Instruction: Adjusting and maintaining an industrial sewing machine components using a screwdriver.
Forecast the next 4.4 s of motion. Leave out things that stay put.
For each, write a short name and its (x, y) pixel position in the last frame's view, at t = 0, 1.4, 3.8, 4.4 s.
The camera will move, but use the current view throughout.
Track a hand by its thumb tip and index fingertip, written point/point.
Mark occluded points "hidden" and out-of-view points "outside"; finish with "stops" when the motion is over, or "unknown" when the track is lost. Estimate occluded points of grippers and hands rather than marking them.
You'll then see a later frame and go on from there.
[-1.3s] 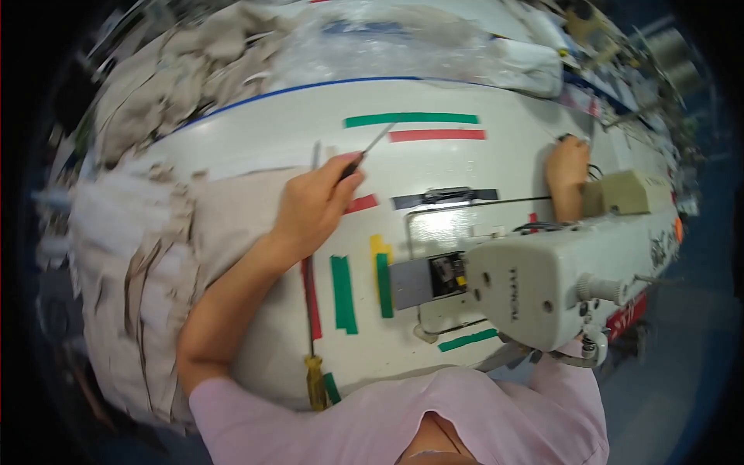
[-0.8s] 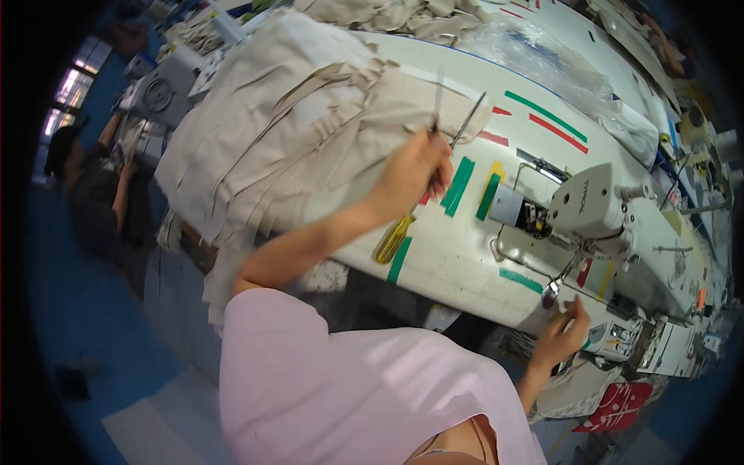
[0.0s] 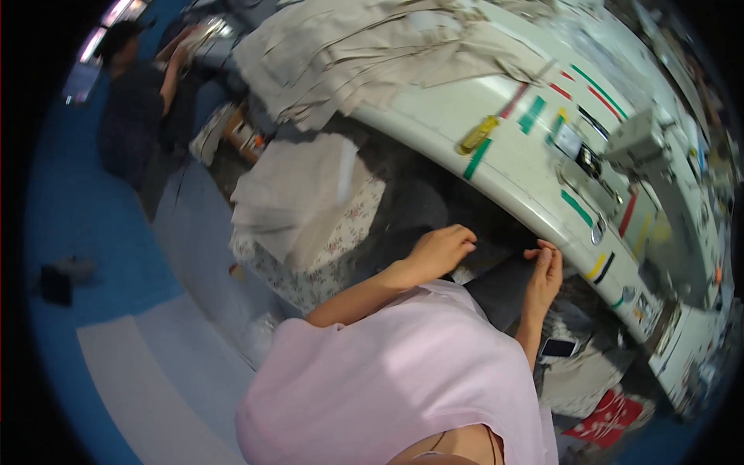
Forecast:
beige fabric scrap: hidden hidden outside (505, 4)
left hand: (471, 247)/(470, 239) (482, 256)/(481, 254) unknown
right hand: (546, 249)/(539, 241) (499, 271)/(498, 266) (565, 212)/(571, 203) (566, 204)/(572, 197)

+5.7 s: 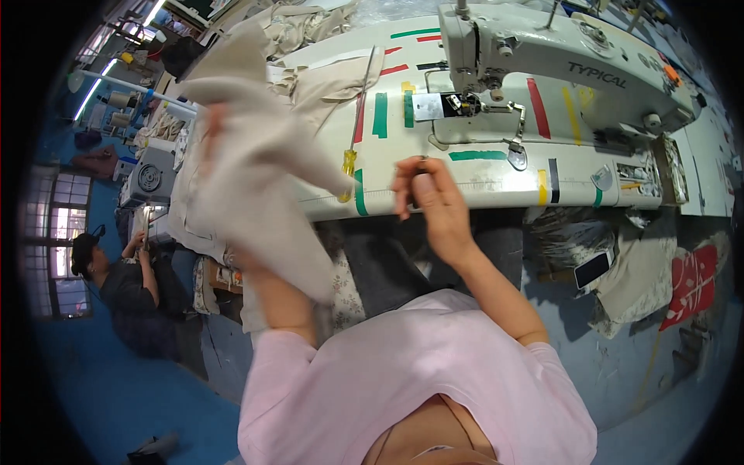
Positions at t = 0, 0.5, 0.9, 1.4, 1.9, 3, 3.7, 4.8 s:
small black-handled screwdriver: (418, 170) (441, 214) (452, 238) (481, 237) (488, 217) (517, 200) (488, 235) (686, 129)
beige fabric scrap: (265, 163) (416, 229) (405, 154) (407, 147) (407, 145) (465, 58) (401, 140) (418, 167)
left hand: (242, 152)/(235, 116) (396, 173)/(390, 152) (389, 103)/(387, 86) (405, 123)/(397, 96) (413, 123)/(427, 101) (489, 51)/(491, 34) (411, 107)/(410, 85) (411, 143)/(423, 129)
right hand: (417, 176)/(398, 163) (401, 222)/(399, 221) (454, 250)/(448, 252) (482, 246)/(474, 252) (489, 226)/(477, 232) (512, 209)/(502, 213) (486, 243)/(476, 249) (694, 121)/(696, 117)

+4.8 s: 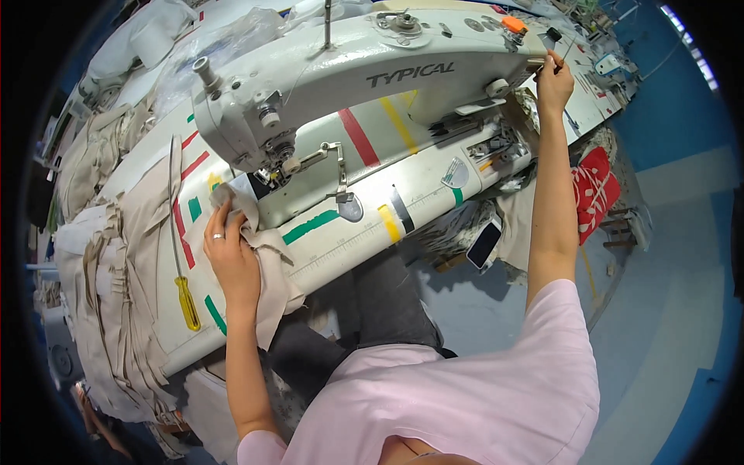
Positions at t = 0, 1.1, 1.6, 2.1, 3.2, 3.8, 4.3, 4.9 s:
beige fabric scrap: (258, 258) (253, 253) (255, 252) (258, 250) (282, 242) (285, 234) (281, 236) (277, 237)
left hand: (240, 235)/(245, 215) (244, 234)/(248, 210) (259, 231)/(252, 211) (259, 207)/(255, 193) (269, 170)/(260, 163) (271, 180)/(265, 171) (270, 182)/(267, 168) (270, 192)/(267, 180)
right hand: (552, 57)/(552, 51) (566, 60)/(563, 59) (568, 51)/(567, 54) (416, 200)/(410, 191) (322, 182)/(323, 178) (319, 172)/(322, 170) (323, 171)/(316, 166) (321, 176)/(319, 172)

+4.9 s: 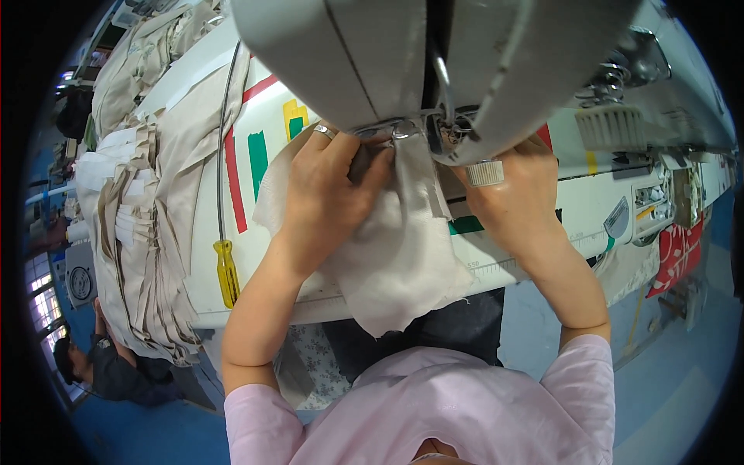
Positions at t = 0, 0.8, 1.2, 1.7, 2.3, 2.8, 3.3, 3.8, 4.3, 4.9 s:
small black-handled screwdriver: hidden (448, 174) (444, 154) (442, 153) (440, 153) (435, 154) (449, 180) (436, 278) (426, 311) (386, 304)
beige fabric scrap: (378, 230) (384, 229) (390, 225) (393, 224) (392, 230) (393, 234) (397, 237) (363, 254) (361, 269) (358, 225)
left hand: (379, 156)/(380, 137) (380, 140)/(381, 121) (365, 136)/(362, 128) (365, 127)/(361, 125) (371, 150)/(387, 131) (371, 152)/(384, 132) (364, 174)/(381, 148) (302, 189)/(299, 170) (305, 237)/(296, 227) (278, 215)/(278, 181)
right hand: (467, 160)/(466, 154) (437, 143)/(432, 125) (432, 133)/(440, 121) (473, 124)/(473, 124) (442, 136)/(444, 125) (429, 131)/(438, 126) (436, 144)/(435, 131) (427, 233)/(398, 198) (418, 279)/(410, 265) (352, 308)/(355, 277)

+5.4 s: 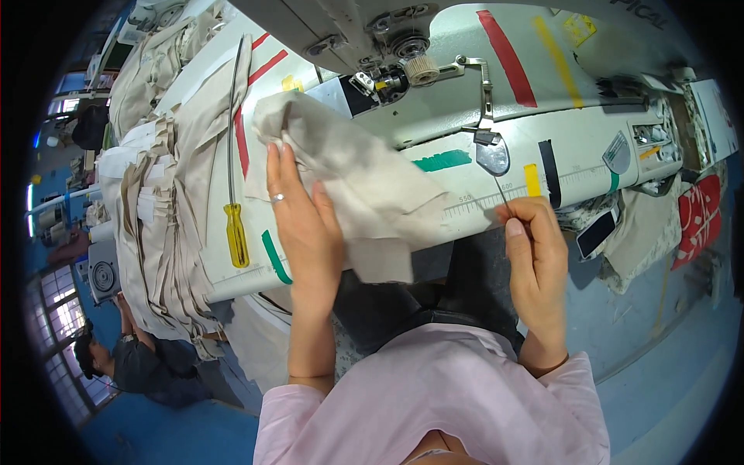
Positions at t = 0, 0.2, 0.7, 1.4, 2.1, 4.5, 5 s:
small black-handled screwdriver: (509, 210) (513, 187) (568, 121) (579, 129) hidden (553, 101) (565, 119)
beige fabric scrap: (349, 186) (310, 179) (305, 206) stops
left hand: (320, 184)/(289, 144) (279, 175)/(270, 136) (373, 106)/(356, 91) (169, 335)/(181, 329) (282, 208)/(305, 216) (407, 267)/(402, 255) (309, 185)/(312, 170)
right hand: (505, 224)/(502, 210) (521, 199)/(508, 172) (532, 99)/(525, 71) (542, 94)/(537, 73) (560, 111)/(546, 77) (526, 72)/(524, 67) (533, 83)/(527, 67)

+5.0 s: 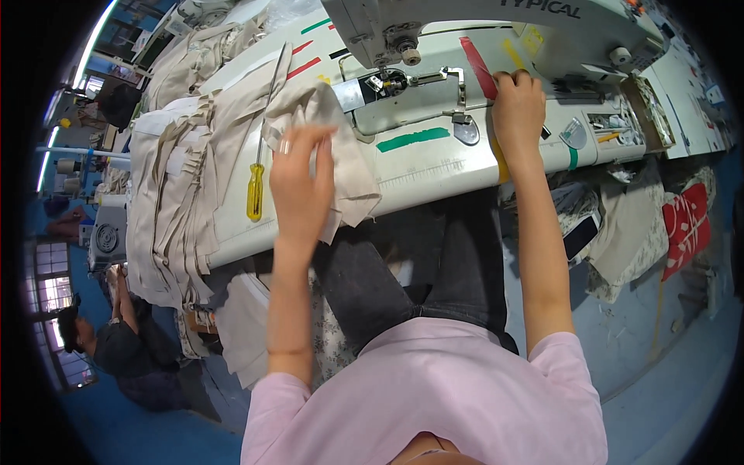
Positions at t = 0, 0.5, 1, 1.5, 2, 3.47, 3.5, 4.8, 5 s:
small black-handled screwdriver: (536, 124) hidden hidden hidden hidden (507, 104) stops
left hand: (329, 144)/(334, 133) (367, 101)/(365, 87) (371, 103)/(369, 98) (367, 102)/(374, 93) (341, 88)/(348, 79) (329, 107)/(338, 98) (330, 107)/(339, 98) (375, 137)/(374, 129) (375, 139)/(373, 137)
right hand: (503, 91)/(499, 80) (506, 98)/(499, 79) (505, 96)/(498, 81) (507, 96)/(499, 80) (505, 94)/(504, 85) (598, 94)/(598, 87) (597, 93)/(597, 88) (394, 130)/(405, 124) (395, 130)/(401, 124)

